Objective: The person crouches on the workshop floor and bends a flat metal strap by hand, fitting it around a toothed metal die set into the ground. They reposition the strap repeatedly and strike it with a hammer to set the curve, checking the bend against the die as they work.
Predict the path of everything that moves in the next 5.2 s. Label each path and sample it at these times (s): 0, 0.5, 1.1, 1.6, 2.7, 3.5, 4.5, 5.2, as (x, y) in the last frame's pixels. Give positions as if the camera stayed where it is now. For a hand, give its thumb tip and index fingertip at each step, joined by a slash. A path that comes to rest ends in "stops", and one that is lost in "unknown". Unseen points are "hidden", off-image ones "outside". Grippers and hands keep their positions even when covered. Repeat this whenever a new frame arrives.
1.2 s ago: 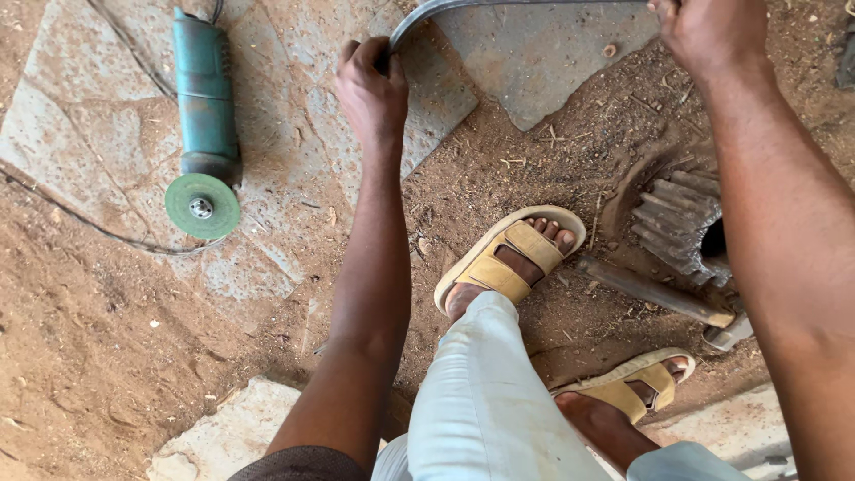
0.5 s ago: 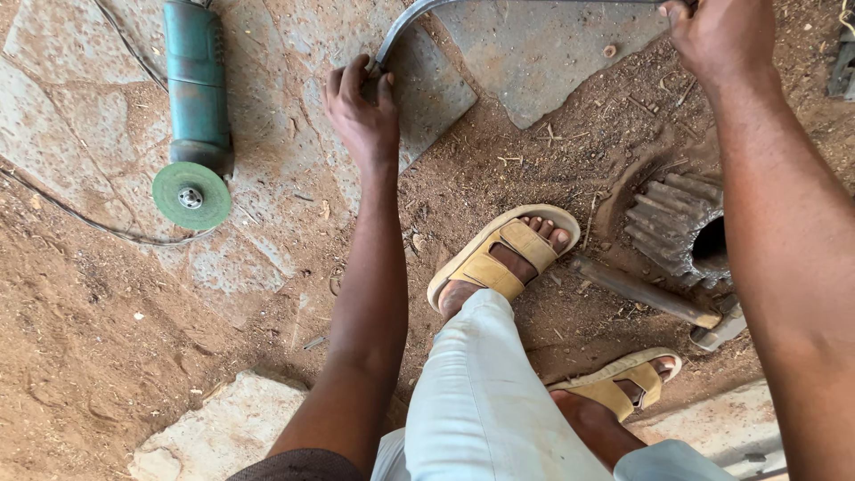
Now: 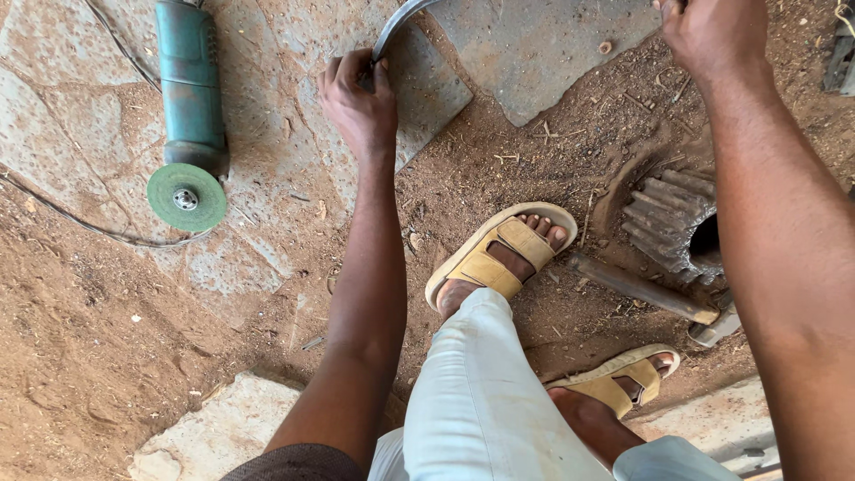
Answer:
left hand: (378, 64)/(371, 62) (378, 63)/(372, 63) (378, 65)/(372, 64) (382, 62)/(373, 61) (396, 59)/(381, 47) outside outside (339, 135)/(317, 119)

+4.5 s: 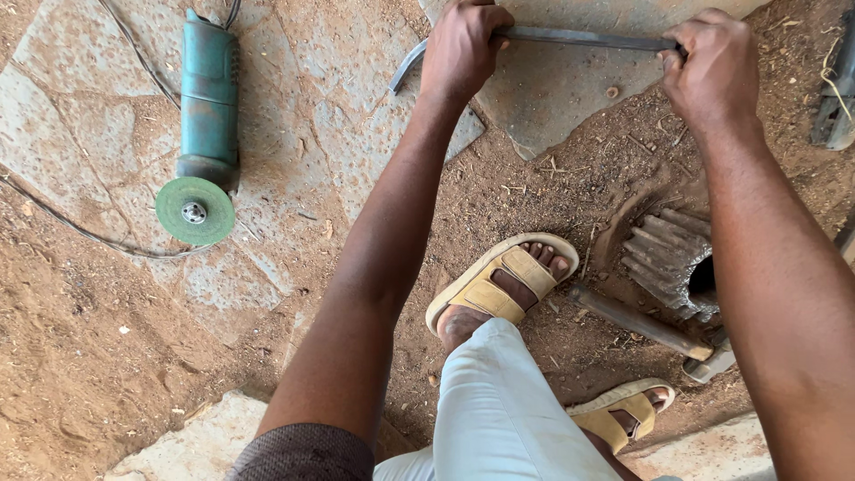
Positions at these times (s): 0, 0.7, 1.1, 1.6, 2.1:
curved flat metal strap: (534, 33) (533, 32) (515, 31) outside (754, 289)
left hand: (508, 36)/(506, 23) (349, 159)/(329, 143) (360, 156)/(336, 143) (448, 160)/(425, 124) (633, 293)/(619, 276)
right hand: (675, 38)/(670, 35) (673, 49)/(674, 40) (512, 51)/(514, 14) outside (777, 278)/(785, 290)

